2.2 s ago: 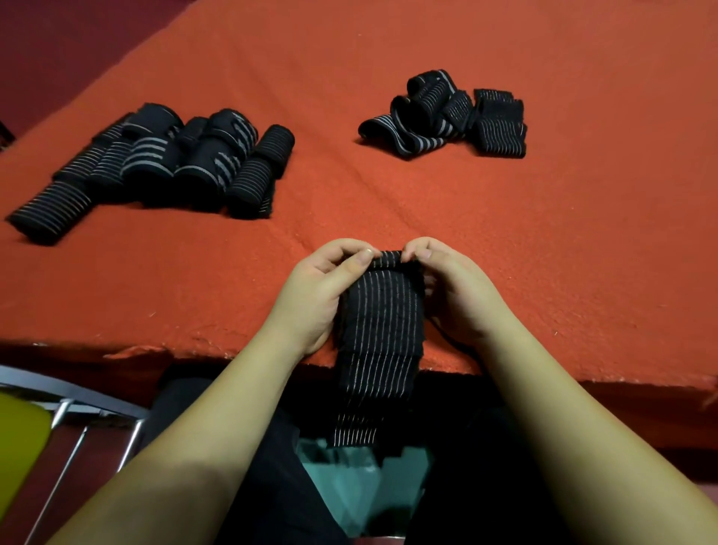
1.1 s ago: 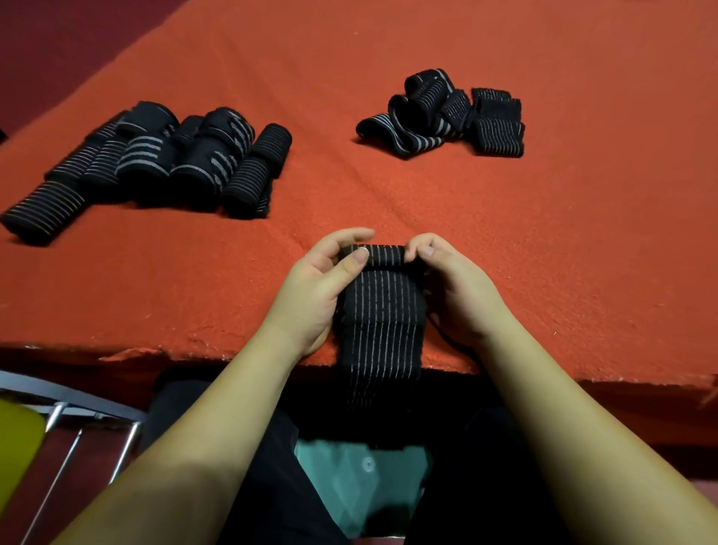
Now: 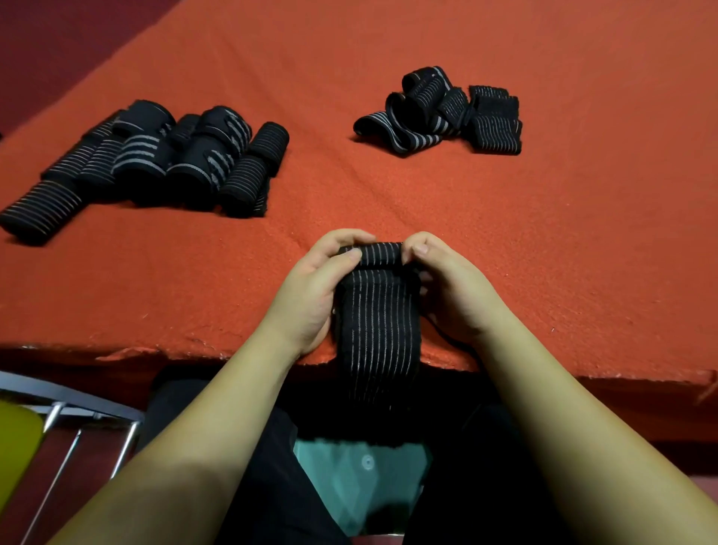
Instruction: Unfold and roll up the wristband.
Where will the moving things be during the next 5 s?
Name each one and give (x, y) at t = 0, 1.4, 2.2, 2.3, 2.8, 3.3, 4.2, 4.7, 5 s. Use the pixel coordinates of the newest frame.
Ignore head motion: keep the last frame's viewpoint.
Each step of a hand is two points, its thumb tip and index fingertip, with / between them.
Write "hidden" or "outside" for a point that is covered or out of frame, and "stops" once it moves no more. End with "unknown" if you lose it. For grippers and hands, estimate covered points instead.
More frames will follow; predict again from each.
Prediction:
black pinstriped wristband: (378, 301) (389, 304) (386, 307) (389, 308) (382, 303) (378, 304) (377, 311) (385, 303) (395, 302)
left hand: (362, 255)/(378, 242) (364, 263)/(373, 239) (365, 235)/(373, 249) (368, 239)/(374, 254) (373, 262)/(368, 244) (370, 274)/(366, 237) (365, 289)/(366, 269) (382, 244)/(382, 242) (383, 250)/(383, 243)
right hand: (408, 252)/(404, 264) (394, 249)/(378, 228) (407, 245)/(394, 260) (409, 246)/(387, 244) (401, 256)/(382, 246) (396, 255)/(384, 251) (392, 230)/(378, 257) (401, 239)/(392, 235) (406, 238)/(391, 223)

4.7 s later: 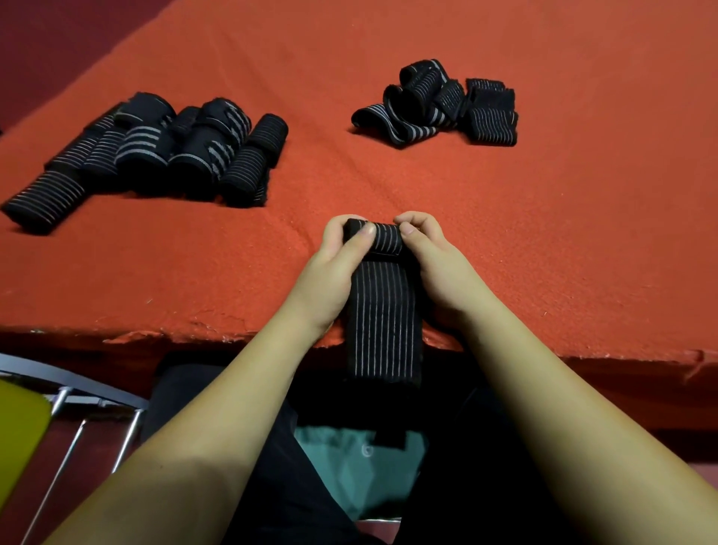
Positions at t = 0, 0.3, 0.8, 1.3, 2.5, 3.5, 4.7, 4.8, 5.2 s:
black pinstriped wristband: (381, 287) (391, 286) (390, 281) (385, 277) (372, 244) (248, 214) (81, 198) (75, 198) (78, 204)
left hand: (378, 228)/(378, 227) (380, 234)/(379, 229) (372, 256)/(378, 223) (371, 234)/(373, 229) (351, 216)/(358, 221) (245, 238)/(225, 200) (87, 211)/(44, 204) (73, 213)/(35, 209) (294, 191)/(295, 183)
right hand: (397, 224)/(388, 221) (402, 224)/(387, 209) (405, 212)/(383, 227) (401, 243)/(393, 221) (377, 252)/(380, 220) (259, 197)/(258, 179) (102, 210)/(85, 200) (122, 206)/(108, 192) (357, 194)/(339, 184)

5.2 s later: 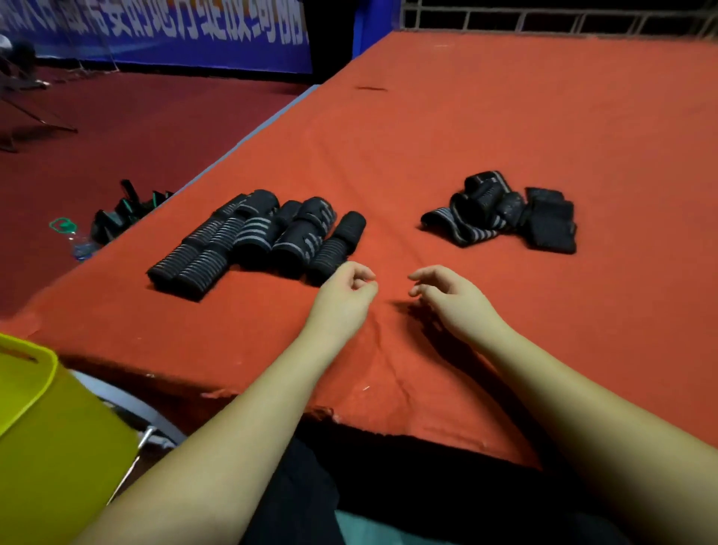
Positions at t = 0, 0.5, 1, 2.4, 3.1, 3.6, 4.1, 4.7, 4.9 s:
black pinstriped wristband: (550, 225) (550, 225) (547, 223) (522, 175) (492, 206) (497, 215) (516, 258) (496, 322) (486, 355)
left hand: (372, 284)/(374, 278) (486, 238)/(488, 237) (537, 235)/(544, 220) (491, 168)/(510, 164) (454, 183)/(470, 174) (413, 189)/(423, 186) (423, 234)/(421, 220) (361, 318)/(367, 313) (348, 345)/(352, 342)
right hand: (425, 291)/(410, 282) (538, 254)/(536, 241) (544, 245)/(565, 232) (573, 207)/(580, 201) (555, 275)/(551, 265) (593, 239)/(595, 242) (636, 263)/(628, 273) (661, 333)/(651, 343) (656, 361)/(660, 377)

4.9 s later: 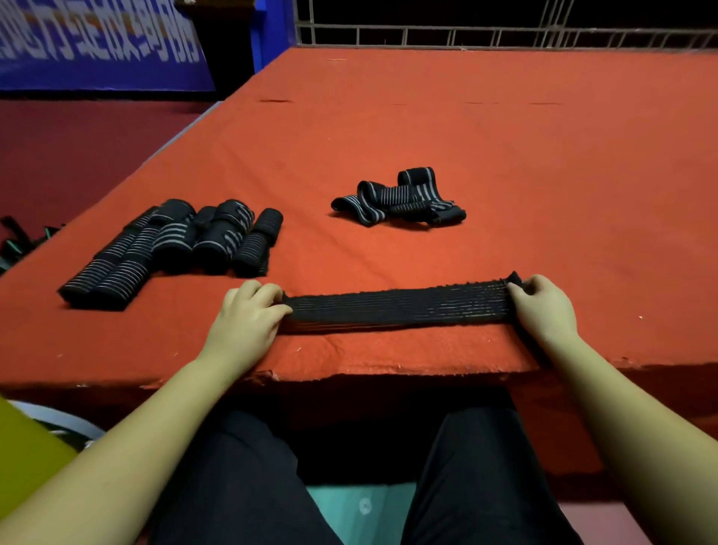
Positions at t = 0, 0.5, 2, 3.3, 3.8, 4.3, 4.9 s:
black pinstriped wristband: (398, 198) (398, 198) (412, 214) (428, 161) (444, 171) (468, 143) (478, 161)
black wrap with wide gray stripes: (359, 208) (359, 208) (359, 208) (402, 188) (394, 192) (387, 180) (387, 209)
left hand: (277, 317)/(282, 317) (264, 329)/(276, 320) (391, 209)/(397, 204) (401, 189)/(384, 189) (373, 198)/(369, 195) (361, 172)/(365, 172) (460, 98)/(460, 127)
right hand: (512, 282)/(518, 294) (524, 295)/(529, 296) (431, 226)/(426, 217) (443, 146)/(439, 150) (474, 137)/(472, 139) (534, 82)/(532, 84) (530, 35)/(509, 46)

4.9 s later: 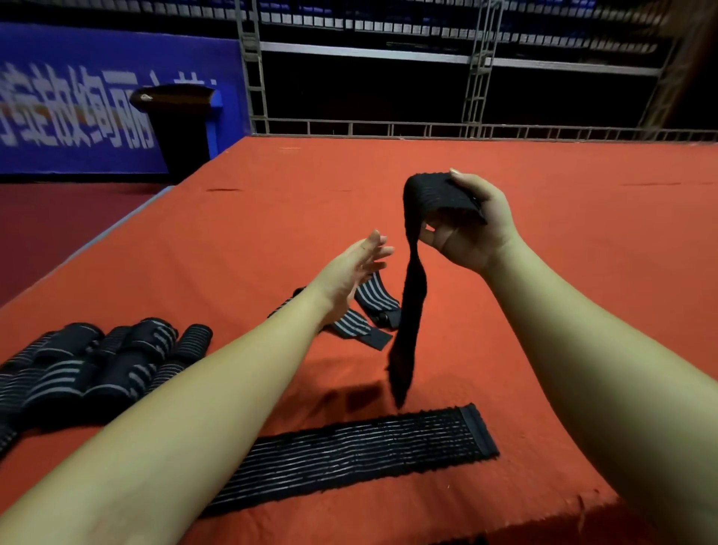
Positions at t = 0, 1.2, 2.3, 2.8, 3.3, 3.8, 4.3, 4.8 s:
black pinstriped wristband: (414, 275) (321, 407) (346, 448) (347, 447) (351, 446) (317, 427) outside outside
left hand: (385, 228)/(392, 244) (175, 411)/(174, 421) (208, 440)/(191, 436) (210, 449)/(189, 433) (259, 424)/(254, 410) (312, 322)/(324, 331) (167, 337)/(227, 297) (218, 485)/(230, 440)
right hand: (443, 176)/(426, 182) (438, 361)/(444, 382) (469, 409)/(478, 417) (469, 410)/(492, 414) (452, 397)/(452, 397) (355, 327)/(340, 329) (319, 297)/(256, 317) (299, 461)/(264, 429)

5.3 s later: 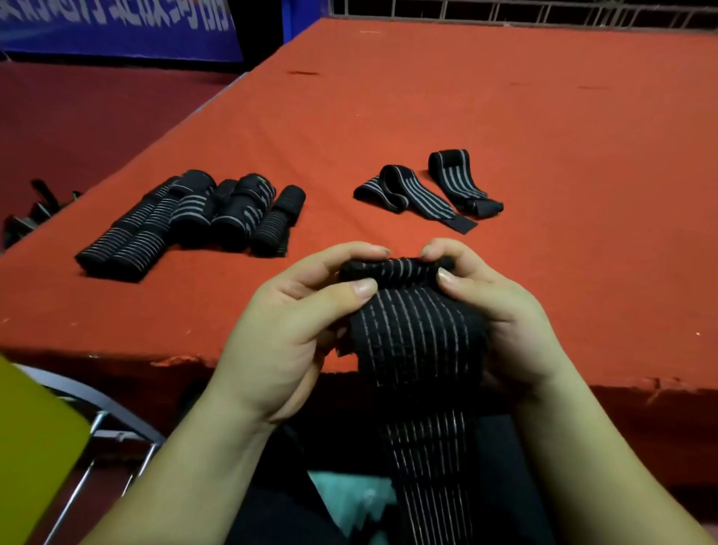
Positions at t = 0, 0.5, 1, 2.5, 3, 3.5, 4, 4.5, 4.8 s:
black pinstriped wristband: (417, 348) (390, 334) (388, 361) (399, 366) (381, 357) (386, 376) (381, 356) stops
left hand: (374, 294)/(395, 266) (371, 291)/(383, 284) (362, 301)/(383, 288) (375, 322)/(387, 294) (369, 306)/(379, 303) (376, 321)/(381, 307) (362, 342)/(374, 314) (364, 314)/(373, 317) (369, 325)/(376, 310)
right hand: (429, 283)/(424, 264) (421, 277)/(427, 309) (411, 305)/(389, 282) (410, 314)/(393, 287) (415, 293)/(415, 323) (407, 311)/(388, 299) (408, 336)/(394, 316) (397, 332)/(387, 305) (397, 292)/(374, 314)

